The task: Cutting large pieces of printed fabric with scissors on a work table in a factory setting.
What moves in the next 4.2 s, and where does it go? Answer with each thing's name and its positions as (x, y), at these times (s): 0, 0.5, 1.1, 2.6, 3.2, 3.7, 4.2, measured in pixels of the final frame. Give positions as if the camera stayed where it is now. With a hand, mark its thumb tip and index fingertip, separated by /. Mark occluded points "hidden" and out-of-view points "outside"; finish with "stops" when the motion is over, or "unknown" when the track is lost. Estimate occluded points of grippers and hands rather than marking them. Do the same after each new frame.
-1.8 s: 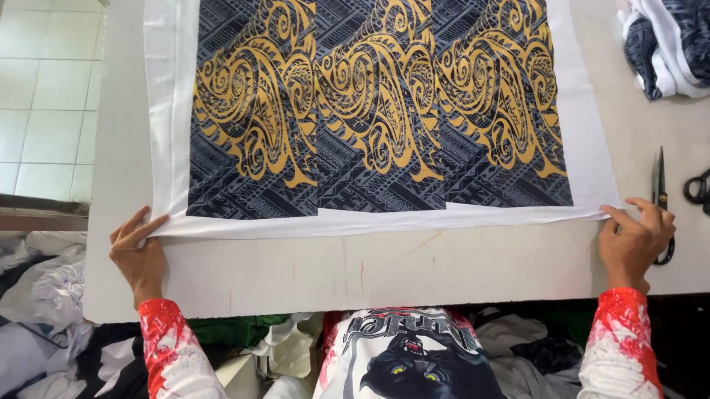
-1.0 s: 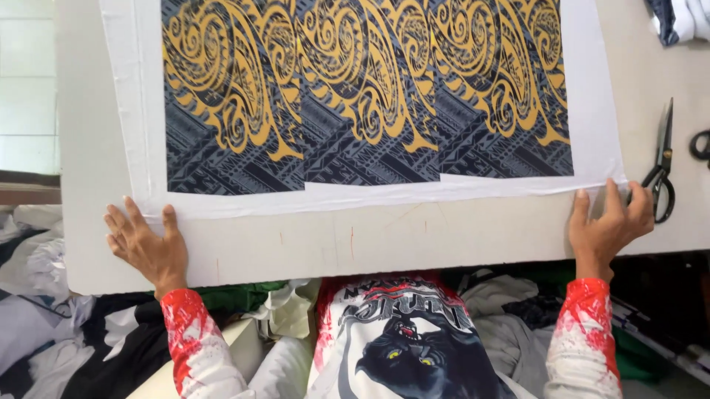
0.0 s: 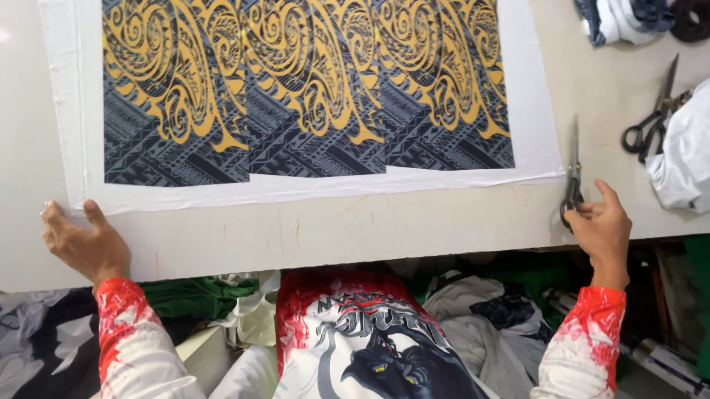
black-handled tailor's scissors with brass pivot: (574, 180) (425, 219) (147, 280) (81, 234) (72, 210) (71, 192) (64, 170)
left hand: (83, 197)/(51, 201) (45, 161)/(19, 149) (83, 197)/(40, 129) (91, 196)/(53, 133) (90, 196)/(50, 131) (88, 196)/(49, 131) (82, 197)/(45, 130)
right hand: (567, 214)/(593, 184) (431, 254)/(447, 231) (163, 341)/(183, 300) (99, 288)/(124, 255) (95, 263)/(122, 235) (98, 240)/(125, 216) (88, 214)/(122, 196)

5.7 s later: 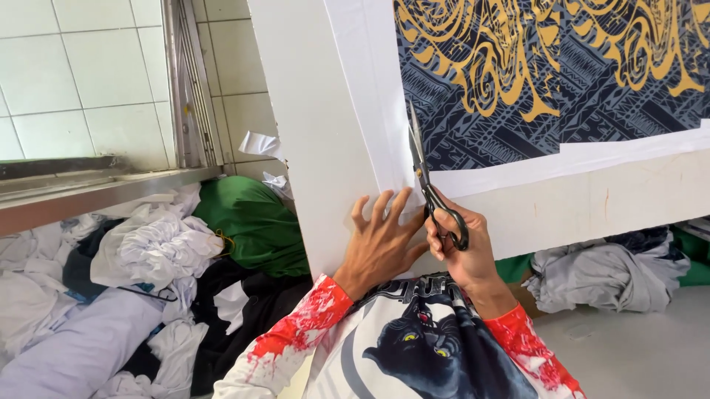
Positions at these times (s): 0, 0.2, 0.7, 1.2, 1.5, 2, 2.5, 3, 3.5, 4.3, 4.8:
black-handled tailor's scissors with brass pivot: (423, 175) (422, 169) (419, 161) (414, 142) (413, 121) (411, 100) (408, 78) (406, 58) (404, 36) (399, 3) outside
right hand: (435, 209)/(426, 188) (434, 203)/(426, 182) (428, 199)/(424, 176) (422, 179)/(421, 156) (421, 158)/(416, 140) (423, 136)/(415, 127) (420, 114)/(412, 119) (417, 92)/(410, 98) (417, 70)/(408, 70) (413, 29)/(403, 39) (406, 10)/(416, 29)

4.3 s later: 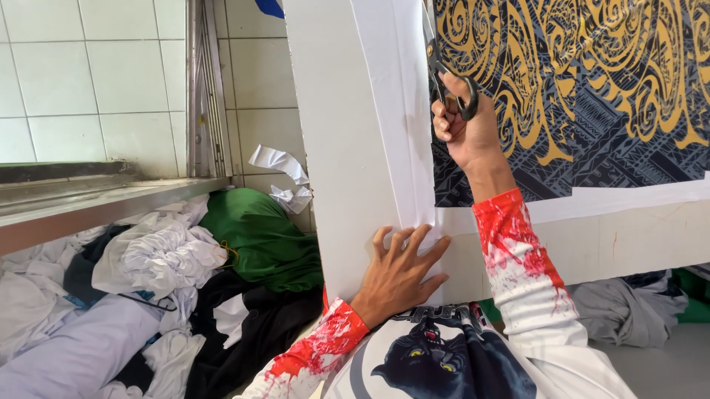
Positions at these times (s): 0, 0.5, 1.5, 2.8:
black-handled tailor's scissors with brass pivot: (434, 52) (433, 36) outside outside
right hand: (445, 76)/(434, 83) (441, 60)/(449, 76) (434, 17)/(443, 34) outside

